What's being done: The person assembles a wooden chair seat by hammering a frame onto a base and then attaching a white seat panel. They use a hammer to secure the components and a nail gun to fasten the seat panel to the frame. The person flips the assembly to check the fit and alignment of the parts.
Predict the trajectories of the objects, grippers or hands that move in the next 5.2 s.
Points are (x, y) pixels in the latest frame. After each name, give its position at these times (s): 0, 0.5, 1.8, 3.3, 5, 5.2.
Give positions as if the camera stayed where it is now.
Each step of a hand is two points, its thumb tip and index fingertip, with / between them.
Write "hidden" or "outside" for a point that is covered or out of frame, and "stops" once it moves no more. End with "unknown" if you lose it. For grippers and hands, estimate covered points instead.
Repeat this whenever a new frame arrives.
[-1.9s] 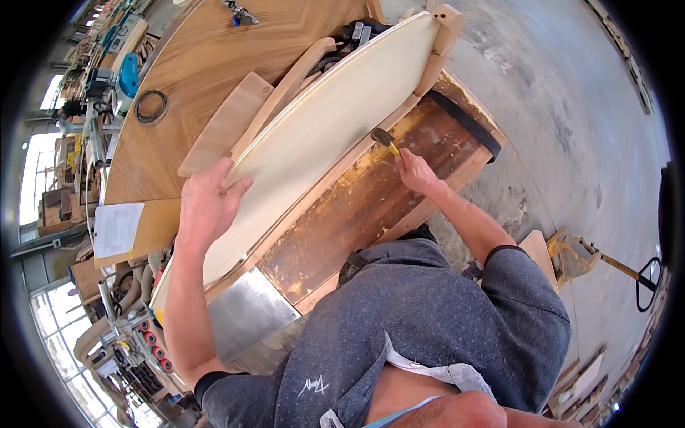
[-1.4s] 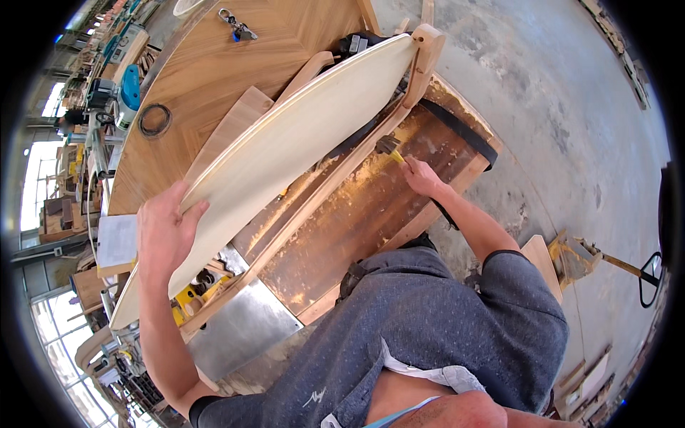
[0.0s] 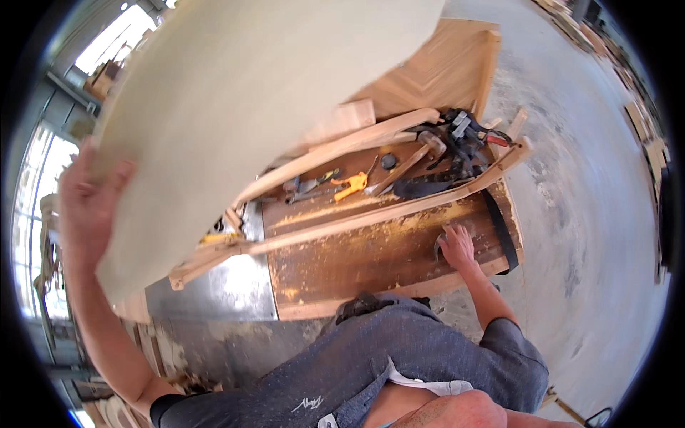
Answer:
pale plywood seat panel: (230, 102) hidden (242, 344) (246, 343) (229, 343) (229, 340)
long curved wooden frame with angled ends: (362, 220) (338, 226) (362, 166) (325, 162) stops
right hand: (440, 243)/(444, 228) (380, 226)/(381, 209) (396, 164)/(398, 152) (265, 280)/(238, 261) (230, 305)/(224, 294) (231, 306)/(225, 294)

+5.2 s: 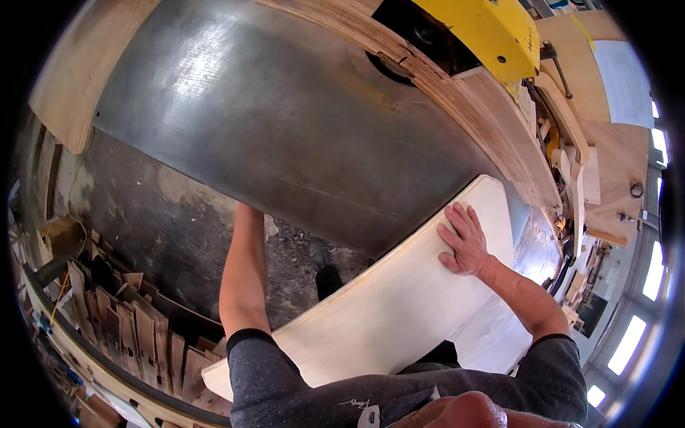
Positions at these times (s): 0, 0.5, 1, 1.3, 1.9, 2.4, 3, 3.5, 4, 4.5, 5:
pale plywood seat panel: (383, 308) (388, 302) (377, 282) (369, 274) (323, 248) (282, 220) (250, 201) (230, 206) (242, 193) stops
left hand: (248, 159)/(260, 156) (304, 281)/(293, 285) (258, 285)/(240, 299) (222, 275)/(192, 273) (197, 364)/(206, 364) (133, 325)/(142, 317) (103, 298)/(112, 292) (96, 293)/(103, 286) stops
right hand: (440, 253)/(437, 225) (434, 250)/(429, 221) (444, 241)/(442, 214) (438, 225)/(436, 197) (423, 219)/(420, 187) (394, 209)/(389, 175) (366, 194)/(362, 156) unknown

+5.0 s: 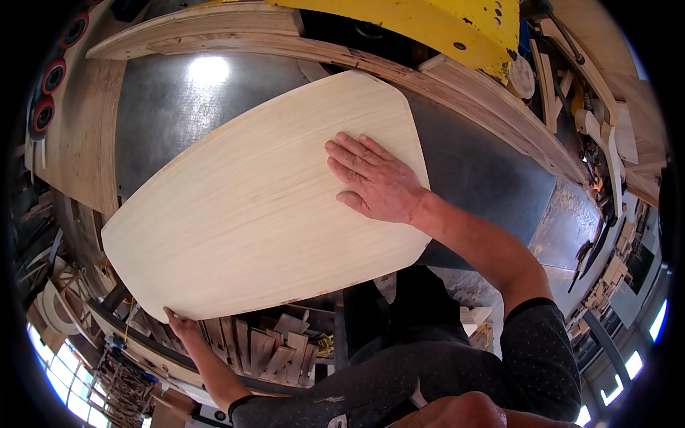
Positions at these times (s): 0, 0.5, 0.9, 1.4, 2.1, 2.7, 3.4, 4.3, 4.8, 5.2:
pale plywood seat panel: (264, 203) (266, 208) (271, 210) (276, 214) (274, 212) (274, 209) (268, 210) (269, 208) (277, 213) (290, 219)
left hand: (163, 306)/(170, 299) (171, 317)/(177, 309) (178, 322)/(185, 314) (191, 330)/(198, 321) (189, 328)/(195, 318) (186, 326)/(192, 317) (180, 326)/(187, 318) (185, 330)/(192, 321) unknown

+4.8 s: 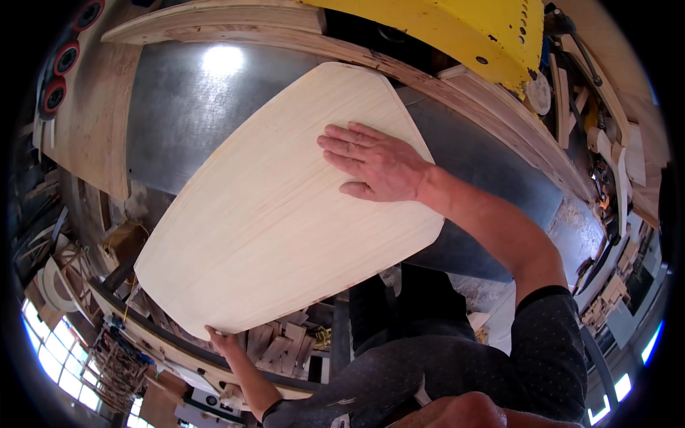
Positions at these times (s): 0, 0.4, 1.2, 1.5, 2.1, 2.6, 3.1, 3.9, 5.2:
pale plywood seat panel: (289, 205) (299, 211) (315, 216) (324, 219) (333, 222) (336, 225) (312, 215) (292, 203) (275, 199)
right hand: (346, 186)/(328, 154) (354, 186)/(336, 156) (371, 185)/(349, 159) (379, 185)/(355, 160) (384, 176)/(356, 158) (385, 174)/(363, 149) (376, 181)/(367, 151) (343, 167)/(331, 139) (319, 159)/(309, 133)

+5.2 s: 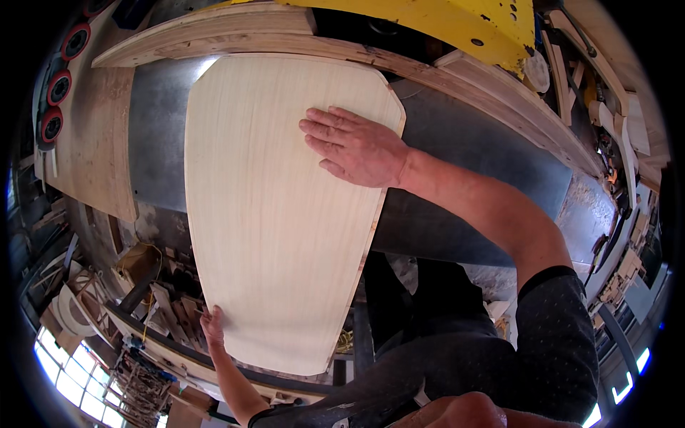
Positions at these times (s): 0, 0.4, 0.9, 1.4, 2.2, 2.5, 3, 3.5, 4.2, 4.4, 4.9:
pale plywood seat panel: (284, 208) (289, 213) (300, 218) (311, 223) (320, 224) (325, 230) (326, 230) (327, 221) (342, 232) (339, 225) (354, 232)
left hand: (216, 306)/(215, 301) (226, 313)/(226, 311) (248, 323)/(250, 322) (266, 329)/(267, 326) (286, 336)/(289, 335) (290, 335)/(294, 337) (289, 333)/(292, 335) (298, 335)/(301, 333) (319, 339)/(322, 337) (326, 341)/(329, 341) (339, 341)/(345, 344)
right hand: (324, 162)/(311, 137) (328, 164)/(314, 141) (337, 165)/(321, 144) (345, 164)/(327, 146) unknown

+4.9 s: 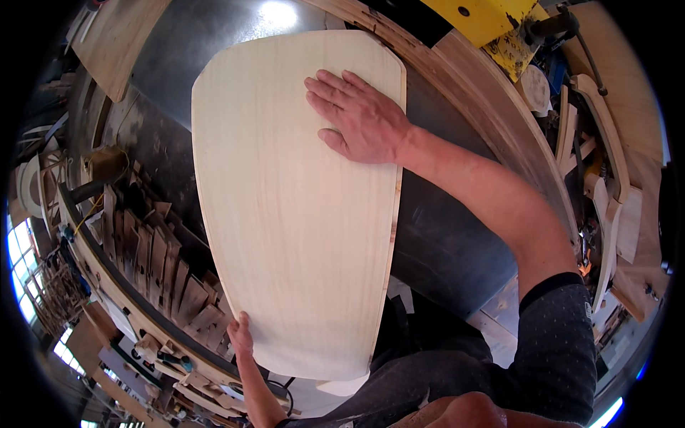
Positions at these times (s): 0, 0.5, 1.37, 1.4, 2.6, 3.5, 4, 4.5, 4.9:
pale plywood seat panel: (296, 199) (308, 211) (301, 205) (301, 205) (304, 208) (320, 218) (326, 230) (341, 258) (329, 260)
left hand: (242, 311)/(248, 318) (256, 317)/(264, 319) (257, 314)/(264, 316) (257, 314)/(264, 317) (263, 316)/(271, 318) (285, 321)/(293, 322) (288, 320)/(297, 319) (317, 325)/(321, 319) (317, 332)/(320, 323)
right hand: (325, 129)/(314, 93) (325, 126)/(310, 90) (318, 114)/(300, 81) (318, 114)/(300, 81) (320, 136)/(310, 94) (326, 129)/(312, 92) (323, 128)/(313, 92) (337, 122)/(335, 90) (336, 124)/(334, 98)

